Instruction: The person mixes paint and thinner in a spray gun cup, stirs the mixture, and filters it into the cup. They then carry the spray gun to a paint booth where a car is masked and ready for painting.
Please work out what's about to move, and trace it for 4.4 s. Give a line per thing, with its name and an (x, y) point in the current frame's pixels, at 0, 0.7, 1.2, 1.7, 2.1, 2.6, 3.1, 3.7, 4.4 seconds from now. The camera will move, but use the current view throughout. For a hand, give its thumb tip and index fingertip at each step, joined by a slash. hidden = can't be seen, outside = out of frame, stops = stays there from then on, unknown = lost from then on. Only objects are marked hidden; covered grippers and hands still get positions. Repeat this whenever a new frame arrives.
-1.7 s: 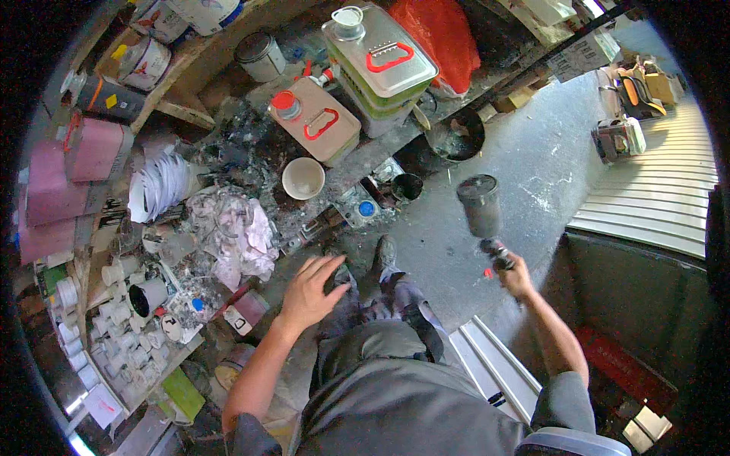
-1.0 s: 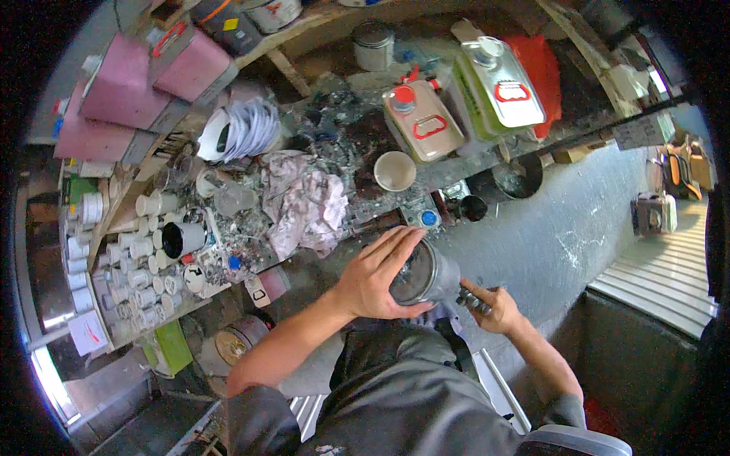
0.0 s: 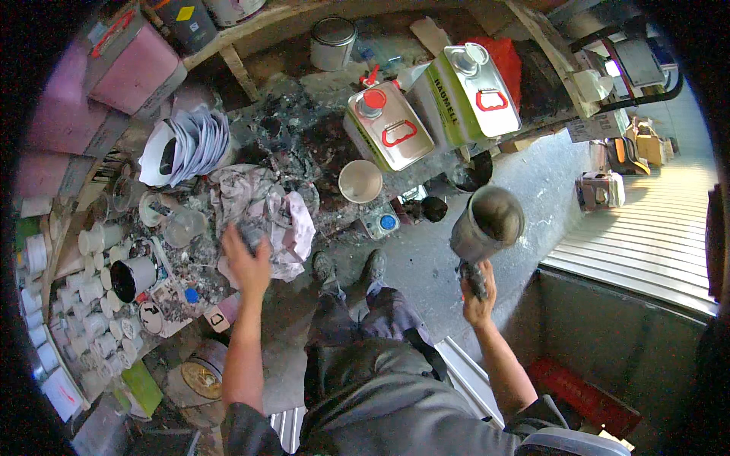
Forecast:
spray gun with grey cup: (479, 237) (481, 213) (465, 231) (471, 233) (460, 255) (443, 257) (447, 258) (471, 230) (497, 233)
round grey spray cup lid: (248, 238) (208, 275) stops
white plastic cup: (360, 181) (360, 181) (360, 181) (360, 182) (382, 206) (488, 218) (493, 216) (337, 190) (344, 180)
left hand: (263, 239)/(233, 223) (197, 284)/(190, 281) (365, 266)/(342, 237) (371, 195)/(327, 172) (380, 225)/(342, 190) (446, 245)/(457, 220) (451, 241)/(461, 215) (343, 204)/(302, 192) (323, 294)/(313, 271)
right hand: (466, 276)/(476, 257) (480, 257)/(484, 239) (490, 260)/(491, 254) (496, 268)/(492, 253) (456, 278)/(462, 265) (452, 272)/(458, 251) (456, 274)/(462, 252) (463, 268)/(468, 252) (475, 272)/(480, 260)

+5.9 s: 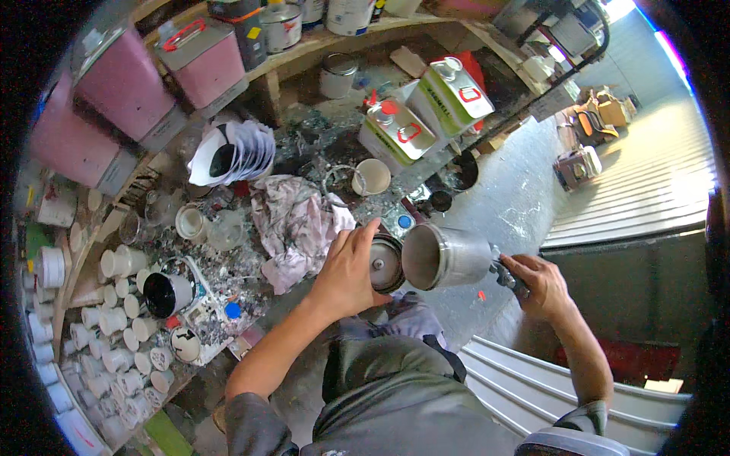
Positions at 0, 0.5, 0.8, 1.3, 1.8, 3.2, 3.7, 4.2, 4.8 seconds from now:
spray gun with grey cup: (465, 259) (498, 240) (508, 242) (507, 247) (513, 246) (497, 233) (482, 248) (449, 269) (393, 249)
round grey spray cup lid: (382, 263) (426, 249) (429, 247) (457, 226) (453, 209) (311, 247) (314, 243) (253, 279) (232, 279)
left hand: (387, 295)/(375, 217) (425, 279)/(421, 204) (428, 277)/(412, 203) (449, 257)/(433, 191) (450, 233)/(433, 185) (323, 261)/(291, 229) (328, 256)/(306, 225) (273, 291)/(247, 264) (320, 276)/(316, 260)
right hand: (517, 285)/(503, 258) (563, 268)/(551, 232) (547, 285)/(543, 250) (529, 288)/(530, 263) (534, 279)/(532, 259) (503, 272)/(504, 257) (479, 296)/(486, 281) (460, 307)/(459, 285) (431, 282)/(425, 260)

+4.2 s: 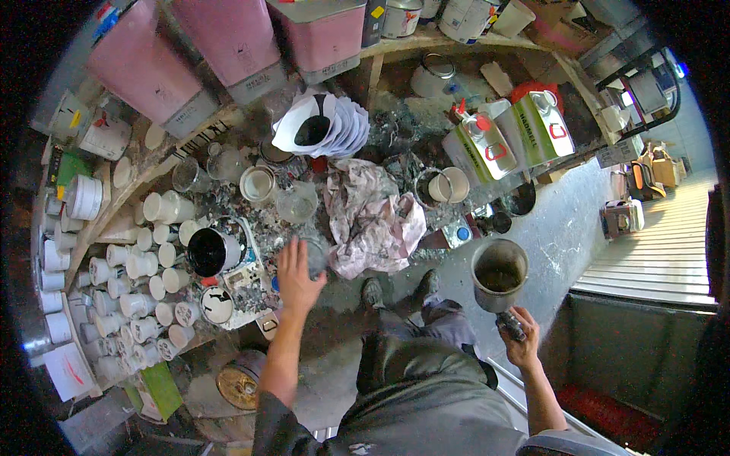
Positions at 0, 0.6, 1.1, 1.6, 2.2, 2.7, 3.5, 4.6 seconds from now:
spray gun with grey cup: (501, 291) (454, 259) (419, 275) (432, 268) (443, 272) (427, 256) (417, 294) (385, 279)
round grey spray cup lid: (310, 256) (288, 251) stops
left hand: (325, 272)/(307, 239) (381, 270)/(379, 253) (379, 248)/(391, 246) (406, 244)/(397, 243) (388, 274)/(398, 266) (350, 217)/(379, 207) (400, 233)/(407, 239) (392, 229)/(396, 242)
right hand: (501, 329)/(506, 309) (482, 299)/(481, 277) (449, 317)/(459, 322) (467, 293)/(462, 276) (501, 290)/(483, 263) (459, 302)/(456, 269) (424, 302)/(420, 271) (411, 288)/(411, 259)

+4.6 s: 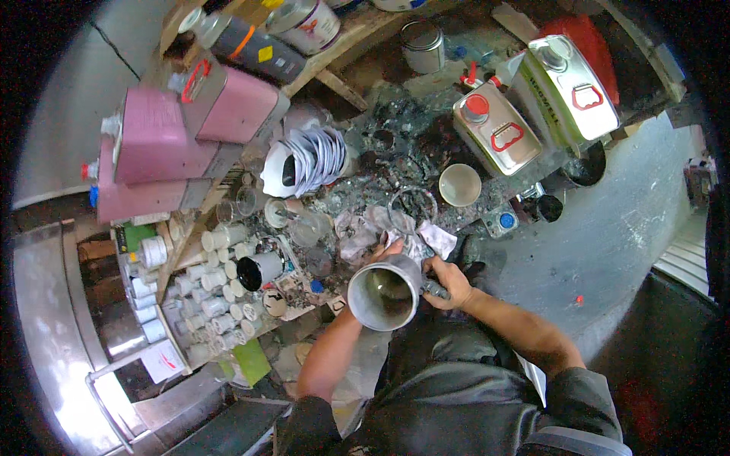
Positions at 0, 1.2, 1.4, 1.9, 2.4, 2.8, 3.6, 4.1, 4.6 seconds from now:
spray gun with grey cup: (396, 287) (403, 248) (432, 256) (476, 179) (478, 205) (484, 205) (464, 208) (470, 210) (462, 197)
stained pale pink rag: (388, 234) (352, 234) (370, 228) (378, 226) (357, 229) stops
white paper cone filter: hidden hidden hidden hidden hidden hidden (284, 147) (243, 196) (395, 226)
left hand: (394, 243)/(400, 254) (413, 227)/(410, 247) (421, 241)/(415, 247) (400, 218)/(390, 206) (274, 185)/(273, 176) (281, 163)/(284, 155) (285, 152)/(281, 149) (258, 214)/(255, 209) (398, 286)/(405, 259)
right hand: (424, 295)/(424, 267) (430, 282)/(438, 265) (445, 294)/(450, 277) (462, 237)/(469, 225) (463, 229)/(472, 220) (463, 226)/(471, 217) (450, 243)/(465, 228) (449, 245)/(461, 230) (457, 244)/(471, 227)

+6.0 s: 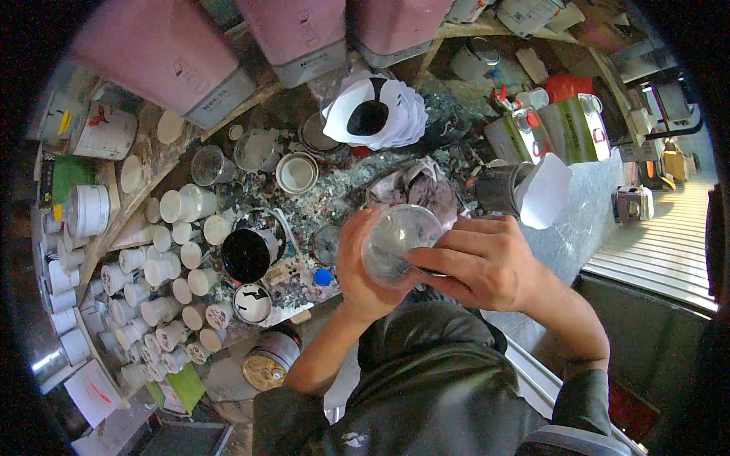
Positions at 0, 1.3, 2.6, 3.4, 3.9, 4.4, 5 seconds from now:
clear plastic mixing cup: (401, 246) (480, 288) (388, 307) (333, 322) (329, 325) (324, 329) (319, 308)
flat paint-stained stirring stick: (420, 262) (525, 310) (472, 302) (392, 348) (344, 369) (343, 365) (384, 316)
left hand: (422, 267)/(375, 216) (487, 295)/(458, 257) (415, 310)/(355, 266) (366, 322)/(296, 280) (361, 330)/(298, 283) (357, 328)/(290, 289) (352, 312)/(287, 268)
right hand: (429, 272)/(420, 251) (526, 309)/(526, 299) (552, 316)/(543, 291) (444, 374)/(447, 367) (361, 369)/(338, 362) (356, 366)/(334, 356) (452, 335)/(461, 312)

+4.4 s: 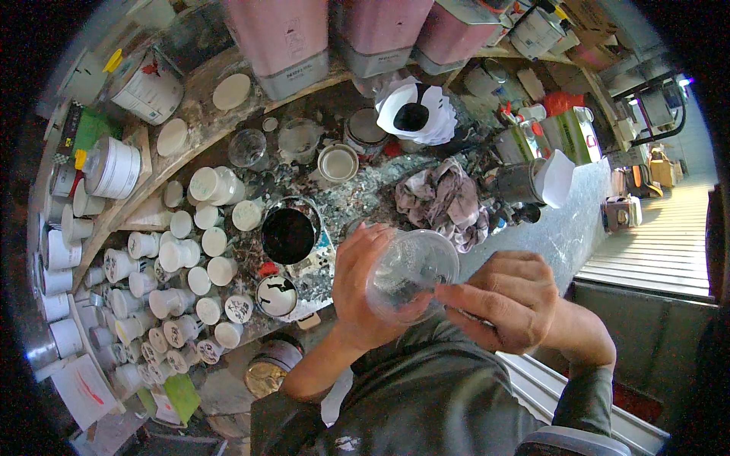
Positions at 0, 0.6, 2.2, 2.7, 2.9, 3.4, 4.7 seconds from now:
clear plastic mixing cup: (412, 276) (402, 261) (335, 262) (364, 248) (370, 247) (362, 254) (345, 257)
flat paint-stained stirring stick: (447, 296) (471, 254) hidden (369, 201) (381, 199) (372, 207) (349, 206)
tall pink metal can with white handle: (380, 34) (380, 34) (489, 29) (546, 242) (529, 260) (503, 262) (540, 205)
left hand: (428, 284)/(385, 235) (420, 272)/(375, 220) (369, 279)/(299, 237) (395, 265)/(330, 212) (402, 266)/(338, 211) (391, 270)/(328, 219) (376, 272)/(307, 222)
right hand: (451, 302)/(448, 280) (529, 257)/(532, 239) (517, 65)/(607, 25) (574, 296)/(620, 231) (558, 313)/(603, 239) (538, 314)/(563, 264) (558, 276)/(616, 193)

